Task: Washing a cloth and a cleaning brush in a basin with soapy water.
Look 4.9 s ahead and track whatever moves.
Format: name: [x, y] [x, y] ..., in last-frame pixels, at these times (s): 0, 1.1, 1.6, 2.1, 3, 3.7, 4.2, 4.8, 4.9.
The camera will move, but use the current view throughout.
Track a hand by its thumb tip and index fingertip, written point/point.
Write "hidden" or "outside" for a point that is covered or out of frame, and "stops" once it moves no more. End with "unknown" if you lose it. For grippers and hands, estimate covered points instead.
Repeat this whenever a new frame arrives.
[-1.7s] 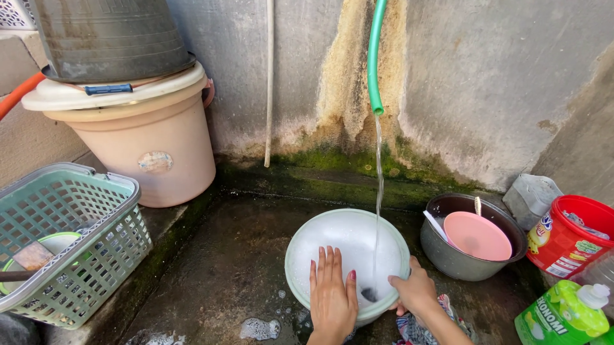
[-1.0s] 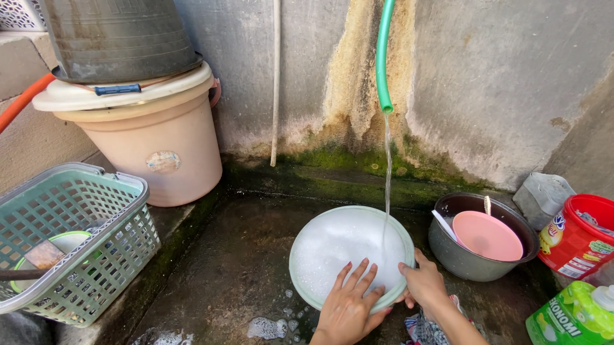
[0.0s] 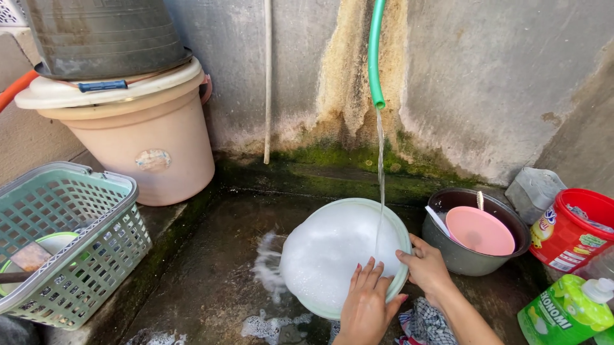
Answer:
pale green plastic basin: [347, 259] [349, 260] [349, 260] [348, 258] [343, 256] [340, 256] [339, 257] stops
left hand: [403, 301]/[390, 278] [323, 301]/[286, 289] [323, 303]/[286, 288] [321, 300]/[287, 287] [318, 297]/[287, 288] [315, 297]/[285, 288] [314, 301]/[282, 291] stops
right hand: [398, 251]/[403, 236] [398, 251]/[406, 236] [396, 251]/[404, 236] [394, 252]/[403, 231] [388, 253]/[403, 228] [387, 253]/[397, 233] [384, 257]/[392, 233] [379, 257]/[391, 231] [377, 257]/[390, 231]

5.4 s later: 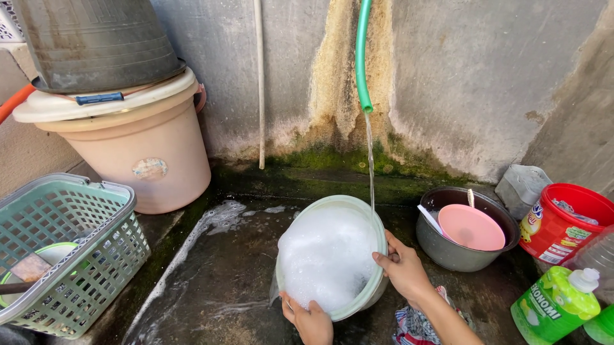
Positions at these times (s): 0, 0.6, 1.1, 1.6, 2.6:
pale green plastic basin: [332, 258] [332, 258] [329, 259] [327, 259] [319, 264]
left hand: [310, 303]/[277, 295] [312, 304]/[277, 295] [311, 305]/[276, 299] [311, 306]/[277, 300] [312, 313]/[289, 316]
right hand: [372, 256]/[382, 229] [373, 254]/[383, 228] [370, 255]/[379, 227] [365, 254]/[376, 227] [347, 256]/[354, 226]

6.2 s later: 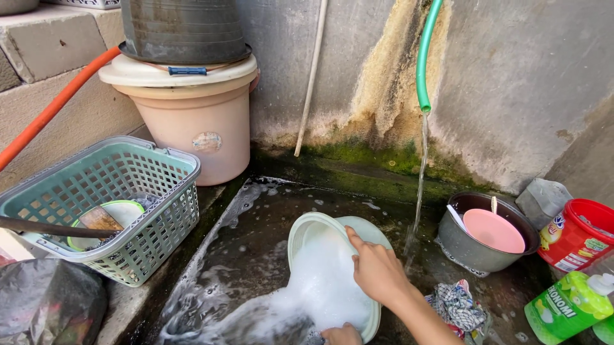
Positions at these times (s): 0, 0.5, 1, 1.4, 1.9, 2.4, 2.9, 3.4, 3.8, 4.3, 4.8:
pale green plastic basin: [342, 273] [329, 264] [333, 267] [364, 278] [375, 283] [378, 286] [378, 291] [382, 295] [383, 296] [384, 295] [382, 304]
right hand: [358, 259]/[349, 226] [336, 288]/[306, 252] [350, 264]/[334, 229] [414, 278]/[424, 256] [431, 296]/[443, 280] [433, 312]/[445, 297] [426, 317]/[442, 313] [425, 328]/[461, 316] [421, 333]/[462, 323] [432, 326]/[459, 305] outside/[460, 325]

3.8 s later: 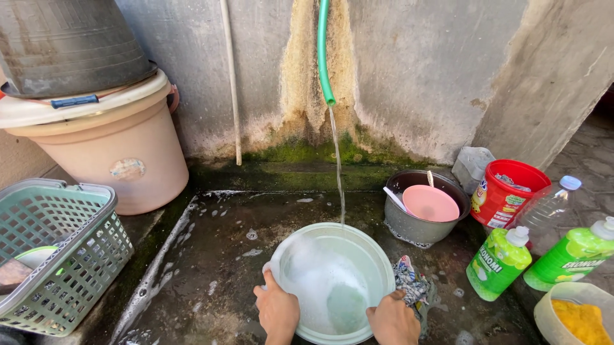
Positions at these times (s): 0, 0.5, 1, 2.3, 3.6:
pale green plastic basin: [332, 284] [333, 282] [333, 291] [323, 299] [328, 307]
left hand: [285, 296]/[264, 268] [280, 292]/[269, 260] [277, 284]/[271, 261] [283, 295]/[288, 284] [281, 303]/[273, 280]
right hand: [370, 311]/[407, 292] [379, 301]/[402, 276] [378, 325]/[408, 294] [379, 316]/[388, 282] [385, 321]/[398, 294]

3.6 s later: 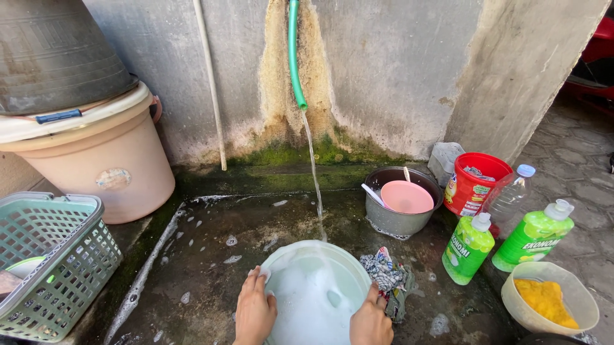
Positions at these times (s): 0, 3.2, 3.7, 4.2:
left hand: [268, 295]/[260, 274] [294, 261]/[309, 233] [313, 253]/[306, 228] [325, 258]/[329, 231]

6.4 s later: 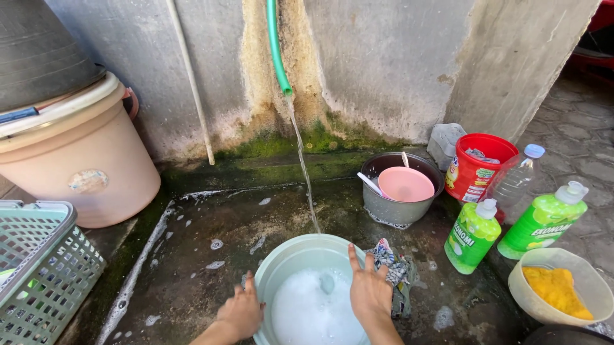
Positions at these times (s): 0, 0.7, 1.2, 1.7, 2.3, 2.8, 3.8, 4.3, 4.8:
pale green plastic basin: [317, 293] [312, 286] [309, 278] [312, 270] [314, 261] [314, 250] [329, 245] [349, 236] [352, 229]
left hand: [262, 302]/[250, 261] [253, 273]/[249, 248] [253, 274]/[248, 253] [257, 287]/[246, 268] [267, 279]/[258, 274] [275, 271]/[271, 276] [289, 258]/[289, 269] [317, 267]/[323, 277] [334, 274]/[337, 286]
right hand: [374, 284]/[354, 246] [362, 253]/[348, 236] [354, 236]/[338, 226] [345, 232]/[352, 213] [346, 239]/[360, 235] [343, 213]/[355, 213] [357, 205]/[362, 205] [356, 190]/[360, 190] [348, 184]/[353, 180]

